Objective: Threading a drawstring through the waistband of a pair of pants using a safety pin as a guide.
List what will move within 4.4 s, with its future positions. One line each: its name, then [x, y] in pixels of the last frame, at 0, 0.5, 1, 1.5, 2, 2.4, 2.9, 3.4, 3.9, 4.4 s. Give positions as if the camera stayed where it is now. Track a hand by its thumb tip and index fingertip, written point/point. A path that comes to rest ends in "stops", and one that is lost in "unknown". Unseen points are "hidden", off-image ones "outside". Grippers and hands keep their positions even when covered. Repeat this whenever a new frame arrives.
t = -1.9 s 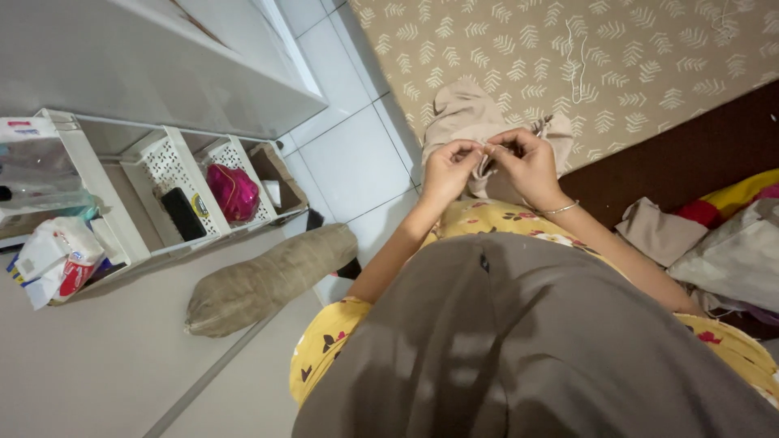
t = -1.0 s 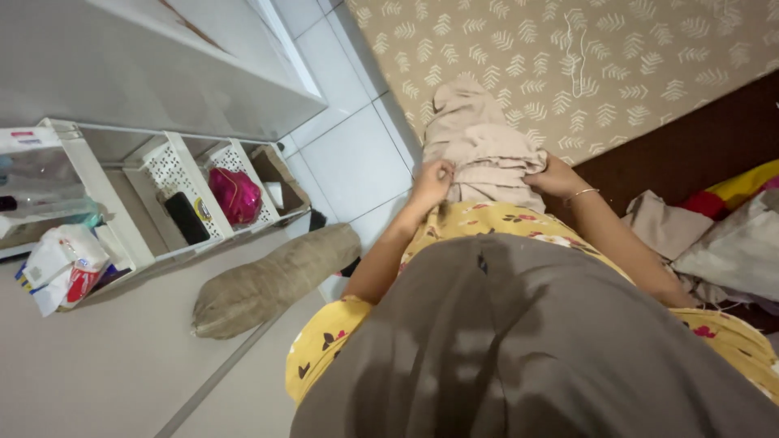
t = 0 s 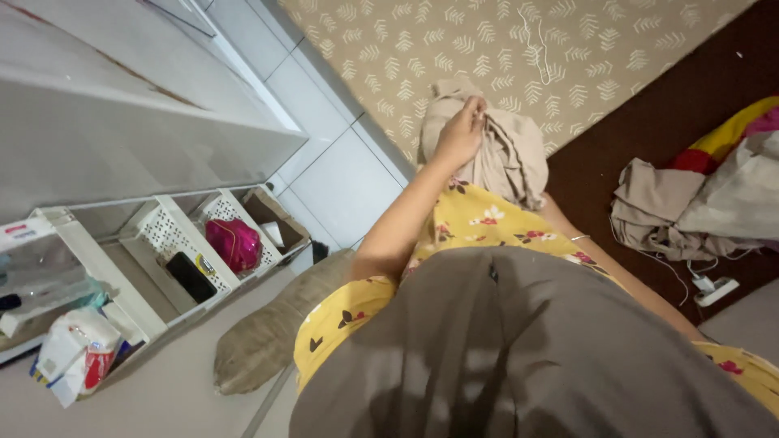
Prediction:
beige pants: [492, 146] [497, 131] [478, 127] [458, 126] [457, 128] [455, 131] [455, 131] [459, 129] stops
left hand: [484, 113]/[483, 107] [462, 134]/[463, 132] [467, 148]/[472, 147] [466, 155]/[468, 151] [464, 155]/[467, 151] [461, 155]/[466, 151] [454, 161]/[442, 146] [471, 155]/[470, 151] [468, 143]/[474, 144] [471, 147]/[472, 149]
right hand: [519, 207]/[516, 191] [585, 174]/[580, 164] [515, 163]/[520, 137] [484, 154]/[486, 140] [480, 160]/[481, 150] [470, 168]/[471, 152] [478, 147]/[484, 141] [485, 147]/[489, 144] [480, 152]/[481, 148] [485, 145]/[485, 144]

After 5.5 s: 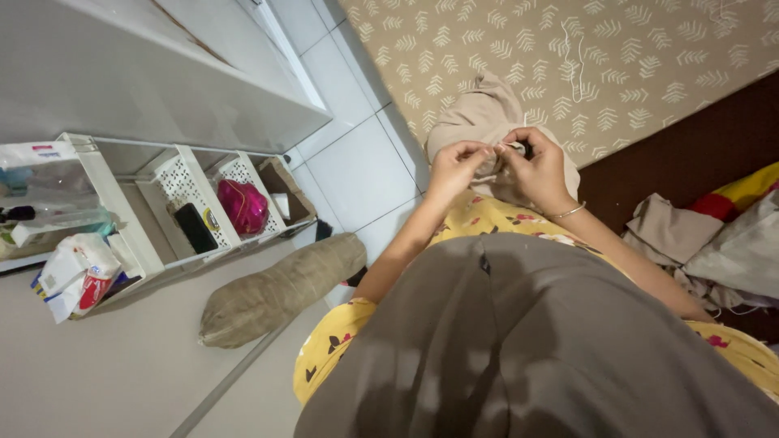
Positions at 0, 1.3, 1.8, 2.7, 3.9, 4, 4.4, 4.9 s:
beige pants: [491, 125] [489, 128] [491, 139] [492, 127] [480, 121] [482, 121] [491, 105] [498, 90]
left hand: [486, 151]/[489, 150] [475, 140]/[478, 138] [462, 147]/[461, 144] [486, 153]/[490, 149] [495, 149]/[499, 142] [507, 146]/[508, 142] [520, 141]/[522, 138] [521, 120]/[520, 123]
right hand: [501, 148]/[506, 142] [499, 147]/[504, 133] [532, 161]/[535, 158] [496, 160]/[497, 151] [513, 139]/[515, 136] [519, 139]/[523, 137] [531, 130]/[536, 128] [527, 122]/[530, 120]

